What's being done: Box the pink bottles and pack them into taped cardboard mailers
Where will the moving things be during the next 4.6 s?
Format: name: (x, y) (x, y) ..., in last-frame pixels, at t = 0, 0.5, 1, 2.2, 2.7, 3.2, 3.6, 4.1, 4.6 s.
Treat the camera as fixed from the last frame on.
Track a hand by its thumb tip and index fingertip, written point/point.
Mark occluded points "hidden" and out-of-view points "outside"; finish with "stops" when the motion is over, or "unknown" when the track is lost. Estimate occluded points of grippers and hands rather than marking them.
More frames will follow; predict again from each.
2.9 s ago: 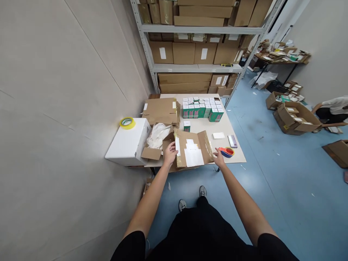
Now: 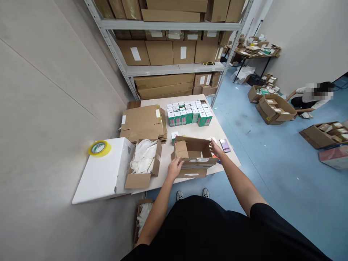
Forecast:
brown cardboard mailer box: (194, 154) (194, 160) (194, 160) (191, 159) (192, 160) stops
orange and blue tape dispenser: (217, 157) (217, 157) (217, 157) hidden (219, 156) (205, 156) (192, 155) stops
left hand: (183, 161)/(183, 160) (180, 164)/(180, 164) (179, 164)/(176, 155) (184, 163)/(178, 156) (184, 163)/(178, 157) (186, 164)/(181, 157) (180, 150)/(182, 153) (182, 148)/(181, 147) (179, 147)/(178, 148)

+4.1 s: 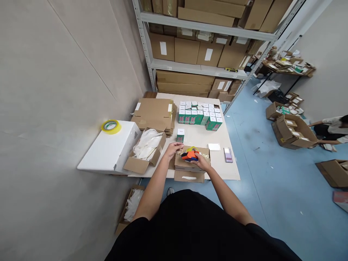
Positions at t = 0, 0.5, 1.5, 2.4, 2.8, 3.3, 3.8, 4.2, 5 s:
orange and blue tape dispenser: (190, 155) (192, 154) (193, 152) (194, 152) (196, 154) (222, 157) (226, 161) (231, 162) (221, 164)
left hand: (184, 146)/(183, 145) (180, 144)/(179, 144) (173, 152)/(170, 154) (179, 163)/(181, 151) stops
right hand: (190, 161)/(192, 158) (191, 154)/(194, 156) (191, 153)/(198, 152) (192, 151)/(198, 151) (194, 154)/(200, 154) (220, 158)/(225, 158) (223, 160)/(228, 160) (227, 161)/(233, 162) (217, 166)/(220, 165)

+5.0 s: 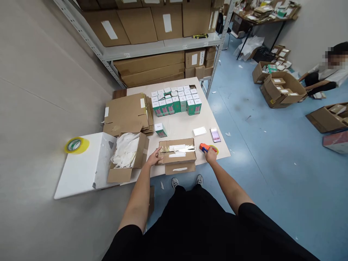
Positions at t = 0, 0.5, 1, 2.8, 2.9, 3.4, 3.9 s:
left hand: (165, 158)/(162, 147) (164, 158)/(161, 147) (164, 158)/(161, 146) (165, 154)/(165, 151) (165, 153)/(165, 152) (164, 151)/(162, 152) (159, 144)/(161, 145)
right hand: (205, 151)/(208, 150) (210, 153)/(211, 149) (198, 150)/(197, 147) unknown

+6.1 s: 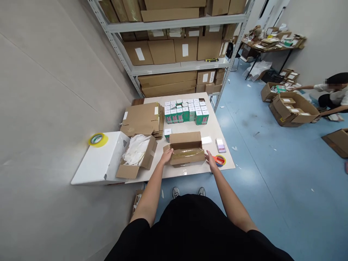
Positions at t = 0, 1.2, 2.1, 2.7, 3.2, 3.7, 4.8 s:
brown cardboard mailer box: (186, 152) (175, 158) (159, 165) (162, 162) (161, 163) (159, 165) (188, 155)
translucent white padding sheet: hidden hidden hidden hidden (134, 142) (135, 145) (186, 155)
left hand: (175, 150)/(174, 155) (171, 178)/(171, 180) (158, 185)/(159, 186) (162, 182)/(162, 182) (161, 182)/(161, 182) (160, 183)/(160, 184) (181, 172)/(181, 172)

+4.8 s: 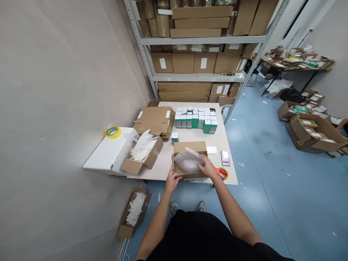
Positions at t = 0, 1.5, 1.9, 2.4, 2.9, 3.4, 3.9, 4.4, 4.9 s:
brown cardboard mailer box: (190, 161) (192, 154) (192, 154) (192, 154) (192, 154) (193, 153) (193, 152) (183, 161) (168, 166)
green and white product carton: (175, 138) (180, 142) (177, 143) (181, 135) (199, 148) (180, 164) stops
translucent white padding sheet: (188, 160) (192, 153) stops
left hand: (181, 177)/(180, 176) (175, 138)/(172, 133) (169, 137)/(167, 133) (159, 126)/(159, 123) (182, 137)/(184, 138) (184, 163)/(183, 154) (183, 163)/(182, 163) (177, 176)/(176, 178) (165, 183)/(164, 185)
right hand: (198, 163)/(198, 154) (177, 131)/(177, 132) (172, 130)/(171, 131) (179, 128)/(180, 126) (203, 139)/(204, 137) (206, 145)/(208, 141) (208, 151)/(209, 146) (185, 157)/(184, 150) (160, 157)/(159, 150)

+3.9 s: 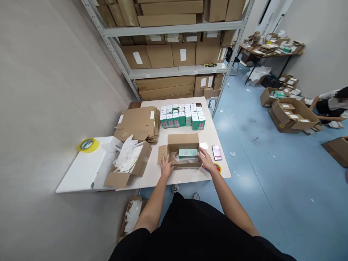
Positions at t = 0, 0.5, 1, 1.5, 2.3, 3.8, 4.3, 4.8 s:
brown cardboard mailer box: (184, 153) (175, 164) (160, 172) (158, 168) (161, 167) (175, 160) (175, 162) (177, 162)
translucent white padding sheet: hidden hidden hidden hidden (130, 155) (174, 163) stops
left hand: (175, 167)/(174, 167) (170, 182)/(169, 184) (157, 192)/(157, 194) (154, 186)/(156, 188) (157, 186)/(157, 187) (167, 177)/(169, 176) (152, 174)/(150, 172) (167, 190)/(165, 172)
right hand: (198, 153)/(198, 146) (174, 162)/(173, 154) (148, 166)/(146, 158) (137, 153)/(134, 147) (133, 148)/(133, 148) (184, 164)/(184, 157) (190, 168)/(190, 161) (193, 173)/(192, 164)

